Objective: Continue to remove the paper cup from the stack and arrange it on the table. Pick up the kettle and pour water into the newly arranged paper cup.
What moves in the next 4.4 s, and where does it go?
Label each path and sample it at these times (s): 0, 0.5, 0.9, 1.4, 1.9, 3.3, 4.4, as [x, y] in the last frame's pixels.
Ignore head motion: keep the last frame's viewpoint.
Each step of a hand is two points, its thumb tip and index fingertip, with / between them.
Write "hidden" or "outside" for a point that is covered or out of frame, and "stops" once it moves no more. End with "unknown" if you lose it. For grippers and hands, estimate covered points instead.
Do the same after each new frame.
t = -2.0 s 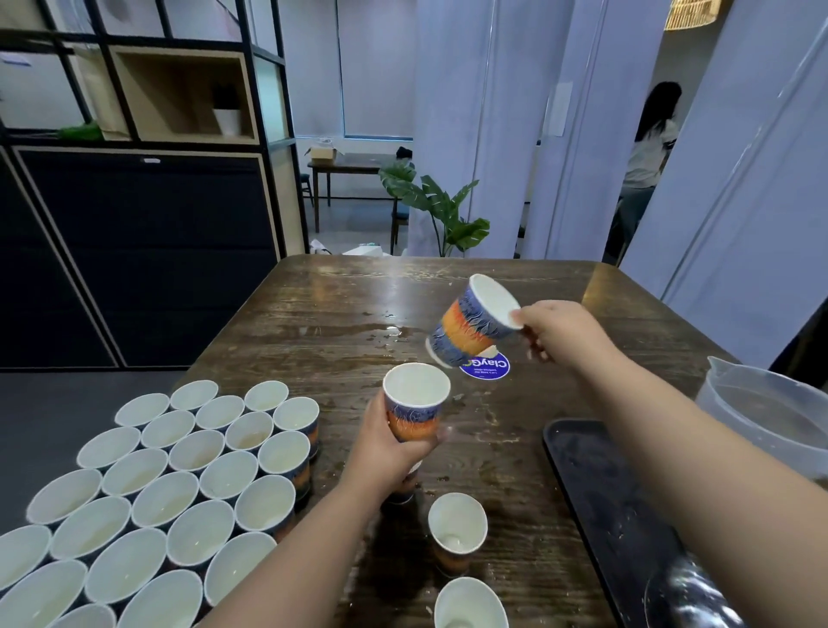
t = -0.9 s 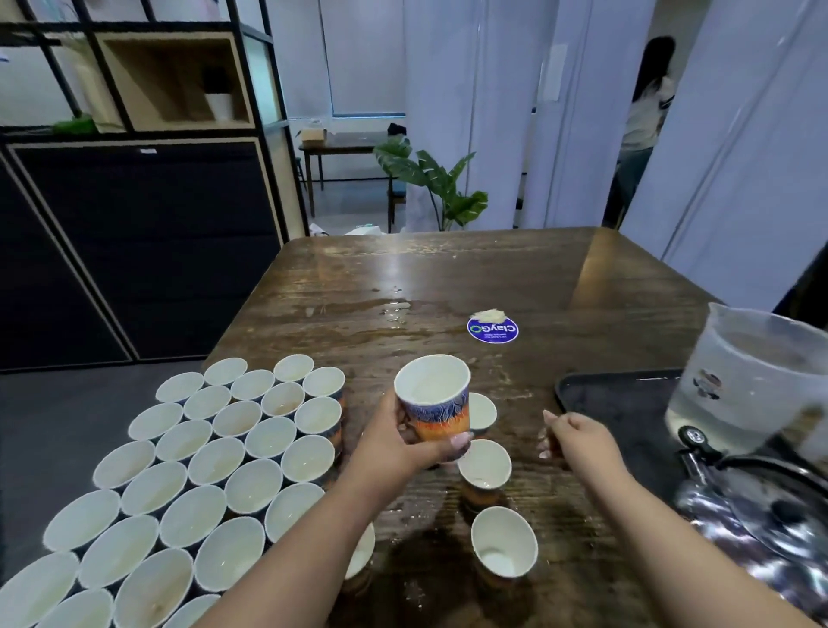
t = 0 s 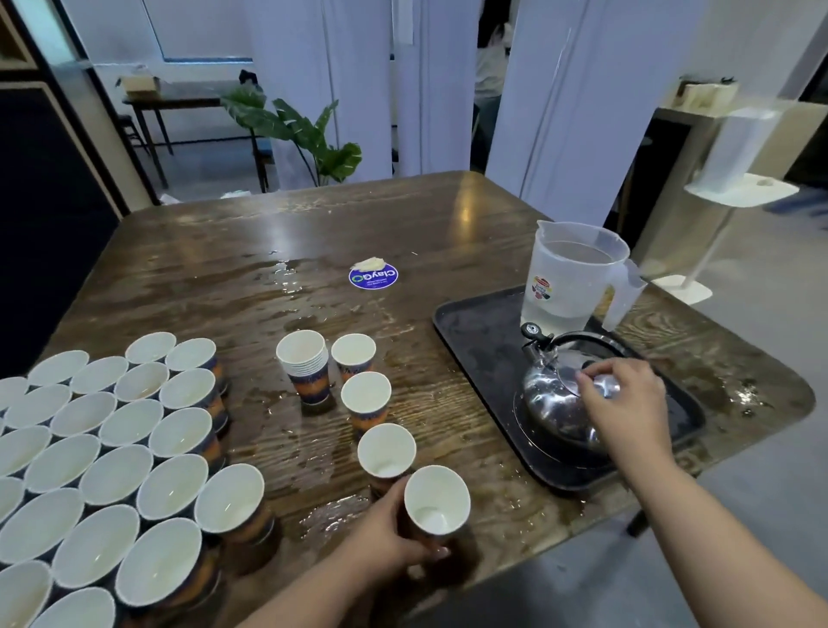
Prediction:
blue and orange paper cup: [436, 509] [436, 489] stops
steel kettle with black handle: [572, 399] [572, 399] [579, 396] [577, 394] [581, 377] [431, 309] [434, 291]
steel kettle lid with black knob: [585, 378] [585, 378] [585, 378] [585, 378] [591, 358] [413, 288] [406, 274]
left hand: [447, 562]/[430, 481] [442, 560]/[414, 497] [404, 504]/[383, 487] [529, 358]/[513, 335] [529, 315]/[523, 302] [337, 351]/[369, 365] [353, 358]/[375, 367]
right hand: [576, 377]/[580, 380] [593, 351]/[621, 321] [595, 355]/[614, 339] [599, 358]/[618, 379] [606, 325]/[629, 351] [375, 249]/[412, 259] [352, 251]/[390, 249]

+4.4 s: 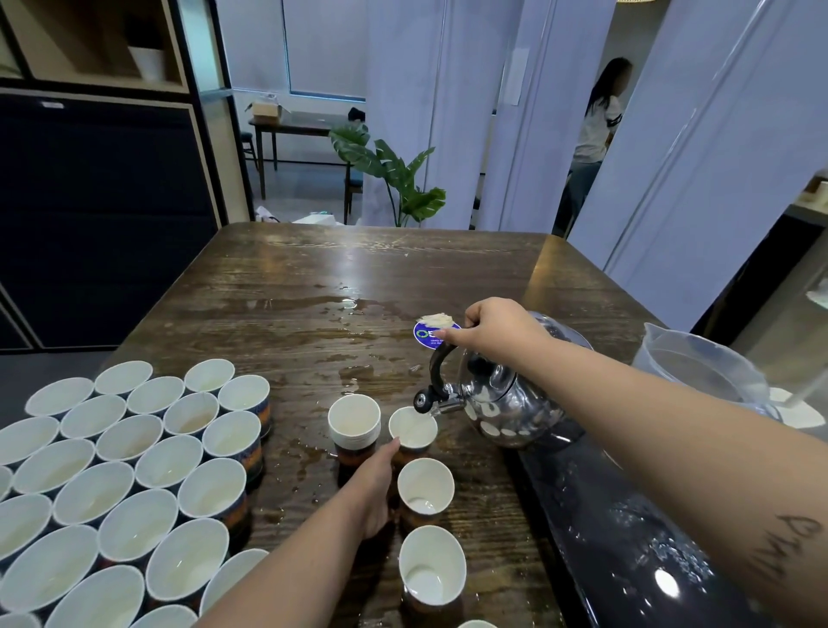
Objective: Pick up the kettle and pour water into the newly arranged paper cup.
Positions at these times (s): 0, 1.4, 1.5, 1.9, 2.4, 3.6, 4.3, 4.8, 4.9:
steel kettle with black handle: [517, 392] [518, 418] [518, 426] [535, 420] [537, 394] [552, 345] [593, 473] [627, 514] [617, 513]
steel kettle lid with black knob: [489, 366] [493, 389] [497, 400] hidden hidden hidden [614, 455] [697, 513] [687, 513]
left hand: [407, 439]/[428, 455] [390, 446]/[414, 465] [387, 449]/[416, 466] [380, 453]/[411, 464] [381, 459]/[411, 471] [380, 463]/[416, 477] [390, 490]/[406, 501] [456, 507]/[390, 451] [461, 508]/[401, 453]
right hand: [435, 330]/[478, 337] [450, 340]/[500, 349] [443, 358]/[493, 364] [423, 397]/[476, 390] [416, 393]/[467, 389] [409, 377]/[465, 368] [612, 377]/[640, 421] [724, 459]/[735, 515] [718, 464]/[720, 516]

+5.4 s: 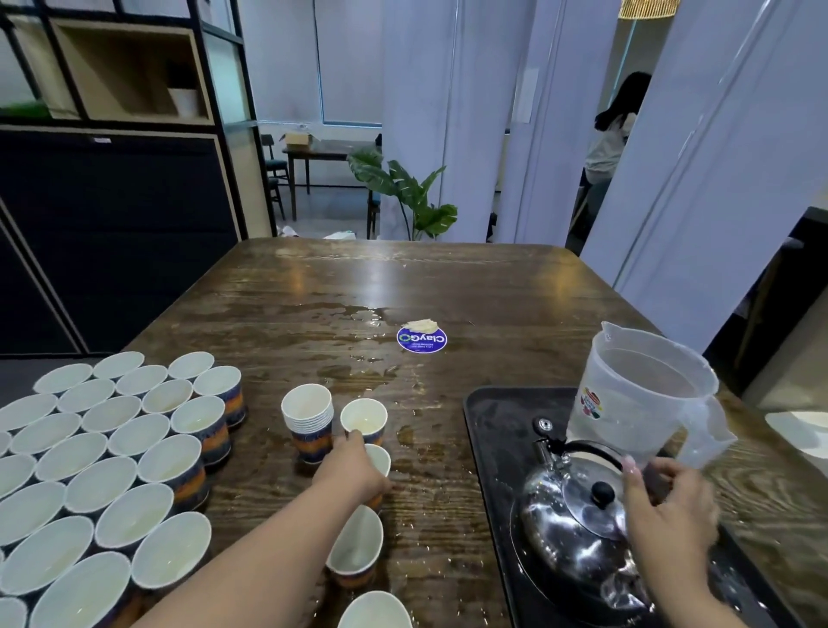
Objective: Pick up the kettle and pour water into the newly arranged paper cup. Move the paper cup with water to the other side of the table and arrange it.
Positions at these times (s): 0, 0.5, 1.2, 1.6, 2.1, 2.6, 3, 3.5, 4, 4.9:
blue and orange paper cup: [364, 422] [364, 422] [357, 449] [328, 465] [292, 459] [264, 445] [253, 445] [238, 446] stops
blue and orange paper cup: [375, 469] [307, 459] [253, 481] [249, 482] [231, 487] stops
stack of paper cups: [308, 421] [308, 421] [308, 421] [308, 421] [308, 421] [308, 421] [308, 421] [308, 421] [306, 414] [372, 441]
steel kettle with black handle: [589, 524] [565, 485] stops
left hand: [397, 481]/[361, 441] [324, 470]/[306, 432] [244, 498]/[252, 450] [251, 491]/[253, 442] [228, 497]/[232, 423] [174, 460]/[180, 412] [196, 464]/[196, 412] [263, 429]/[252, 372] [320, 423]/[289, 360] [387, 461]/[372, 385]
right hand: [618, 456]/[639, 468] [385, 438]/[413, 396] [334, 459]/[364, 422] [291, 491]/[335, 451] [257, 482]/[260, 471] [253, 452]/[245, 451] [242, 453]/[223, 459] [348, 431]/[348, 431] [399, 460]/[400, 474] [504, 452]/[506, 455]

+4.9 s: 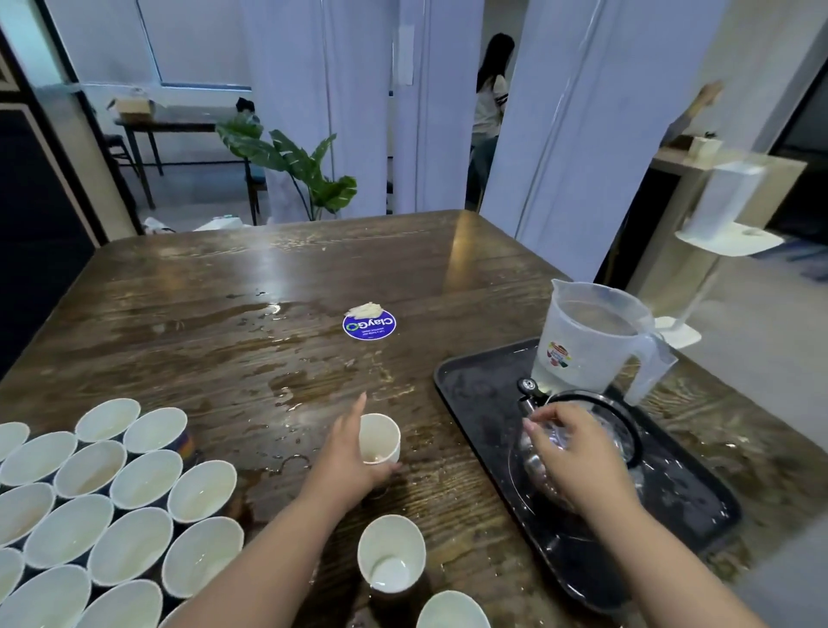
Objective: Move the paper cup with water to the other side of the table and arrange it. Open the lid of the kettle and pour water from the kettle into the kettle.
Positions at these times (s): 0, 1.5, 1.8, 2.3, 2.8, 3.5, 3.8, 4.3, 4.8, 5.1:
steel kettle with black handle: [576, 451] [583, 465] [582, 479] [589, 483] [580, 482] [582, 466] [581, 465] [580, 464] [578, 462] [573, 454]
steel kettle lid with black knob: [589, 438] [589, 438] [589, 438] [588, 446] [594, 444] [671, 469] [665, 478] stops
clear plastic pitcher: [593, 343] [593, 343] [593, 343] [593, 343] [593, 343] [593, 343] [593, 343] [596, 346] [619, 344] [682, 347]
left hand: [402, 463]/[362, 389] [587, 394]/[579, 371] [575, 401]/[562, 382] [586, 476]/[571, 381] [584, 490]/[556, 390] [592, 485]/[544, 384] [592, 484]/[543, 383] [589, 483]/[542, 384] [589, 481]/[538, 383] [591, 472]/[530, 378]
right hand: [525, 424]/[528, 425] [614, 408]/[615, 411] [608, 415]/[605, 401] [570, 441]/[585, 434] [575, 430]/[600, 441] [665, 455]/[680, 461] [657, 448]/[676, 456] [644, 326]/[629, 352] [681, 316]/[663, 331] [774, 281]/[741, 300]

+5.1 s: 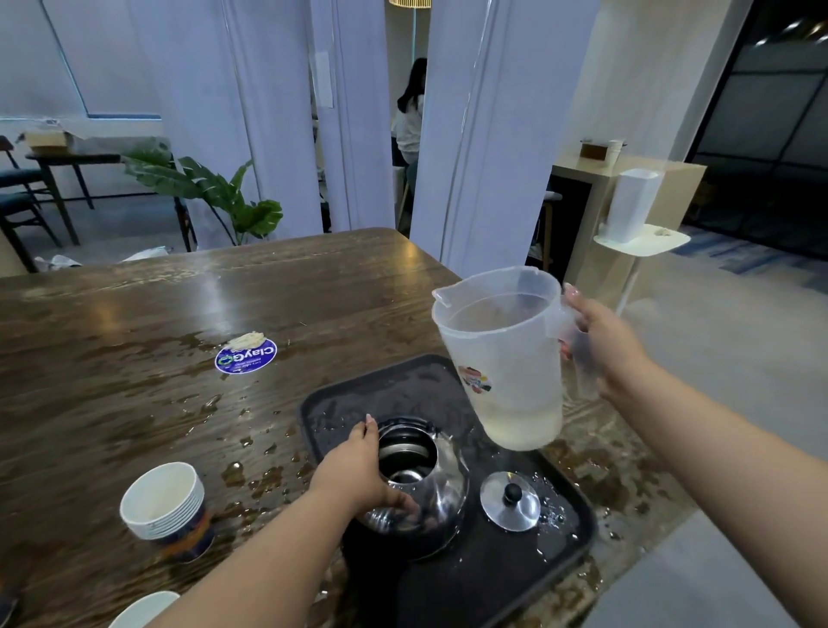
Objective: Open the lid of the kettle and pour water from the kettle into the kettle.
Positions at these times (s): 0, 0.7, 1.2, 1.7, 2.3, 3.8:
clear plastic pitcher: [505, 359] [524, 467] [529, 456] [539, 441] [541, 413] [469, 384]
right hand: [560, 284]/[546, 306] [540, 295]/[535, 368] [518, 300]/[534, 350] [486, 284]/[532, 368] [456, 263]/[513, 338] [375, 297]/[464, 333]

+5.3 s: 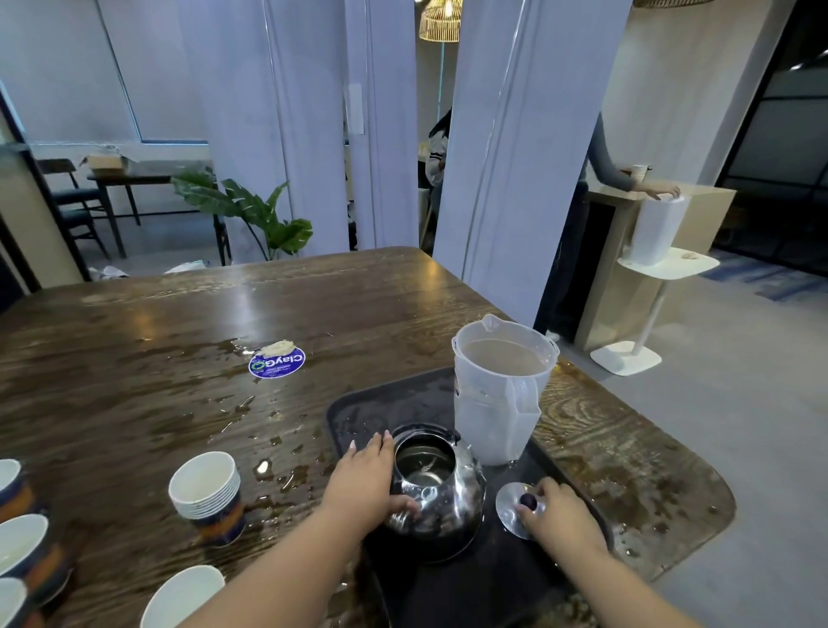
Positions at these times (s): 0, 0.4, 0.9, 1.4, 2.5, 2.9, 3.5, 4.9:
steel kettle lid with black knob: [521, 508] [517, 518] [461, 471] [417, 456] [420, 453] [421, 459] stops
left hand: [422, 500]/[388, 419] [424, 507]/[387, 421] [421, 503]/[386, 419] [423, 504]/[386, 419] [421, 499]/[388, 419] [423, 503]/[387, 420] [415, 497]/[389, 426] [189, 601]/[124, 580]
right hand: [517, 505]/[535, 501] [516, 508]/[524, 502] [461, 461]/[476, 460] [418, 446]/[429, 443] [402, 471]/[396, 441] [405, 473]/[414, 419] [417, 442]/[422, 409] [412, 453]/[419, 449]

